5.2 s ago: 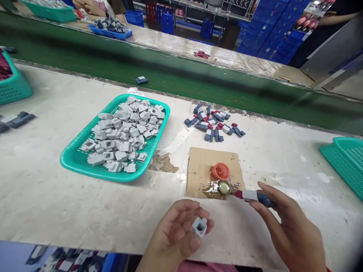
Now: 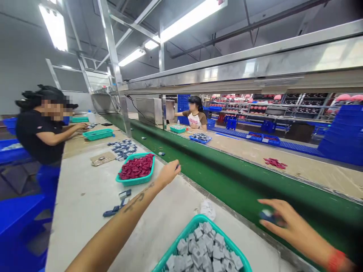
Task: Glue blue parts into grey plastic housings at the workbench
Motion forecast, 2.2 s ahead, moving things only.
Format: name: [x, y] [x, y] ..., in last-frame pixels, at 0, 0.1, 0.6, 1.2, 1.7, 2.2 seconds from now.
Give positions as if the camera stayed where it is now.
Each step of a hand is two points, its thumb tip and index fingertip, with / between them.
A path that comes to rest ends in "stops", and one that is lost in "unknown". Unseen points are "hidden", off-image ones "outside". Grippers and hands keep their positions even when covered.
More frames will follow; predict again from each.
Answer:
blue part with grey end: [271, 218] [215, 201] hidden hidden hidden hidden
blue part with grey end: [178, 166] [155, 179] [159, 206] [159, 206] hidden hidden
left hand: [180, 174]/[179, 169] [163, 183]/[163, 177] [105, 200]/[140, 186] unknown
right hand: [244, 213]/[239, 201] [211, 206]/[211, 196] [190, 192]/[194, 193] unknown

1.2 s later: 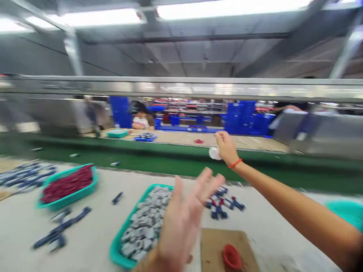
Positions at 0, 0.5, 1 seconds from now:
blue part with grey end: hidden [324, 212] [295, 210]
crumpled white tissue: [215, 153] [324, 175] [303, 217]
left hand: [183, 167]/[208, 164] [303, 163]/[312, 168] [307, 217]/[305, 212]
right hand: [211, 136]/[206, 138] [339, 186]/[322, 179] [311, 228]/[300, 216]

